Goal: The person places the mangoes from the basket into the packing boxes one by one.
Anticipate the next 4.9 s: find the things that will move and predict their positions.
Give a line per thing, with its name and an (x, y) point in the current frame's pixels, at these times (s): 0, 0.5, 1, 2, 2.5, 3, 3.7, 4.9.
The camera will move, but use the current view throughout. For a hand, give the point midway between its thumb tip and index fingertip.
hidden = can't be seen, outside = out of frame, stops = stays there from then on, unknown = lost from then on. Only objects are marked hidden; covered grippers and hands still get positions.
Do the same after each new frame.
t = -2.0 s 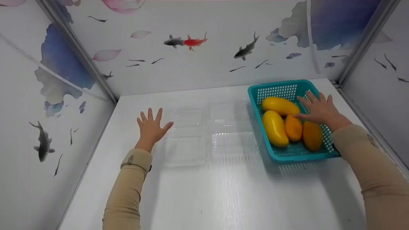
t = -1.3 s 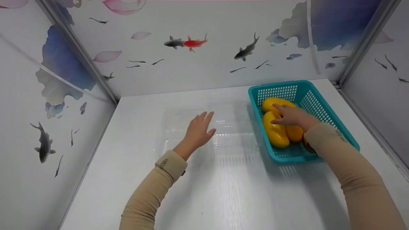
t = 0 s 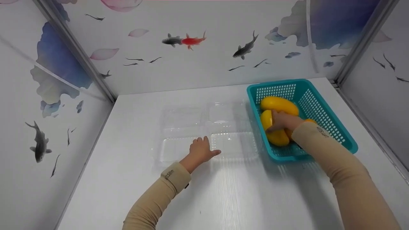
large yellow mango: (273, 129) (274, 128) (273, 128) (274, 119) (276, 113) (268, 112) (233, 122) (225, 142)
right hand: (271, 122) (271, 123) (272, 124) (273, 114) (275, 108) (267, 106) (232, 118) (225, 139)

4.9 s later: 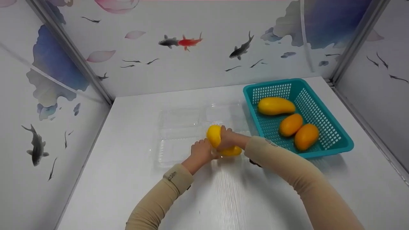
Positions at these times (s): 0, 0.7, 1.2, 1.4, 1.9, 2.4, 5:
small orange mango: (291, 125) (291, 125) (291, 125) (291, 125) (291, 125) (291, 125) (283, 121)
right hand: (223, 139) (223, 141) (223, 132) (227, 120) (252, 93) (284, 95) (283, 114)

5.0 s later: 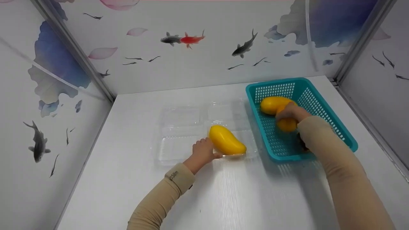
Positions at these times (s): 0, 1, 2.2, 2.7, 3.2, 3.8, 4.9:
small orange mango: (286, 121) (262, 109) (244, 137) (233, 137) stops
clear plastic clamshell box: (231, 130) (231, 130) (231, 130) (231, 130) (227, 131) (223, 132) (219, 129)
left hand: (220, 152) (220, 152) (220, 151) (219, 151) (220, 146) (212, 149) (207, 149)
right hand: (285, 113) (260, 104) (240, 121) (240, 113) (243, 114) (244, 113) (245, 103)

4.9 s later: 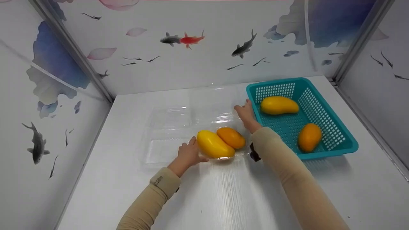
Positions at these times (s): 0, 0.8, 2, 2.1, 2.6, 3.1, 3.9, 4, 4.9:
clear plastic clamshell box: (219, 130) (220, 129) (222, 138) stops
left hand: (207, 149) (208, 148) (190, 141) (192, 141) (197, 154) (196, 158) (200, 157) (200, 156) (200, 153)
right hand: (245, 103) (247, 98) (253, 134) (253, 139) (252, 152) unknown

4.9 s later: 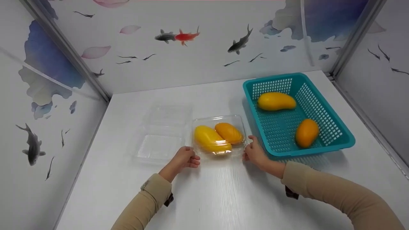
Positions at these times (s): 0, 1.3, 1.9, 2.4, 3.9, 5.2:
large yellow mango: (212, 141) (212, 116) (209, 104) stops
small orange mango: (229, 133) (227, 109) (223, 98) stops
clear plastic clamshell box: (219, 136) (218, 112) (215, 100) stops
clear plastic clamshell box: (163, 134) (163, 134) (163, 134) (163, 135) (173, 147) (177, 149)
left hand: (197, 151) (221, 128) (216, 114) (168, 117) (151, 151) (154, 143)
right hand: (250, 142) (259, 135) (259, 135) (259, 135) (260, 134) (262, 133)

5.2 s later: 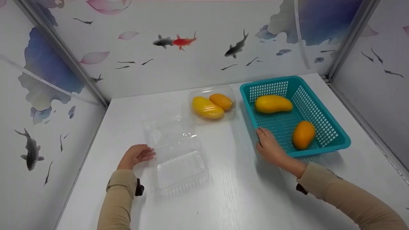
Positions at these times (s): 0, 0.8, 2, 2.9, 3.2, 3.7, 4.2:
clear plastic clamshell box: (175, 152) (176, 147) (213, 134) (218, 131) stops
left hand: (152, 147) (153, 145) (189, 127) (197, 125) (196, 128) (198, 147) (198, 145)

